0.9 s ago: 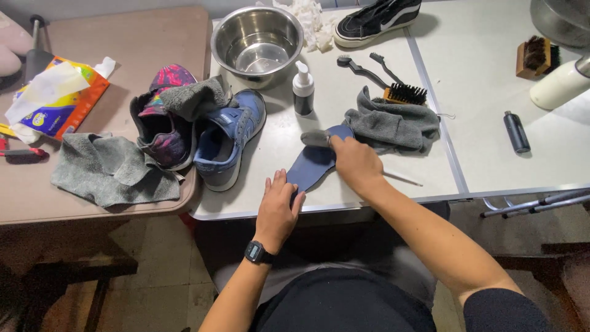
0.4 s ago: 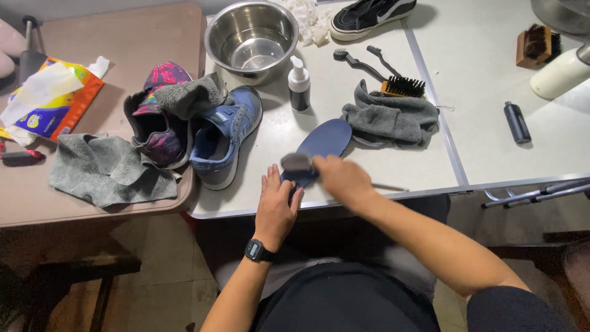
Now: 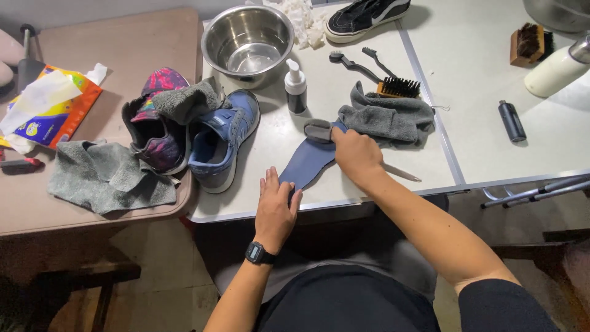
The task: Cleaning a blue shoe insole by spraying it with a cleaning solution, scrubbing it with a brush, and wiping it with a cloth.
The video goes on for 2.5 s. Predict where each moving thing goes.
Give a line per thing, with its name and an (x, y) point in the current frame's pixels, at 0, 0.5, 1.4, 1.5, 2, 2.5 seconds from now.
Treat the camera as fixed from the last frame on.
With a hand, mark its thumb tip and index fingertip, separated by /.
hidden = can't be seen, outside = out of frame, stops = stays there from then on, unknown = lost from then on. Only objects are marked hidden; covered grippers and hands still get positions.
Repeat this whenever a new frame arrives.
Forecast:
gray long-handled scrub brush: (333, 136) (308, 173) (321, 171) (326, 165) (345, 146) (332, 161)
blue shoe insole: (309, 160) (313, 156) (313, 153) (313, 155) (311, 159) (303, 171)
left hand: (302, 193)/(292, 188) (300, 193)/(292, 188) (302, 192)/(291, 187) (302, 192)/(291, 187) (302, 193)/(291, 188) (310, 189)/(283, 164)
right hand: (341, 141)/(341, 142) (322, 175)/(312, 168) (320, 176)/(333, 185) (324, 170)/(339, 181) (347, 146)/(357, 155) (337, 157)/(346, 163)

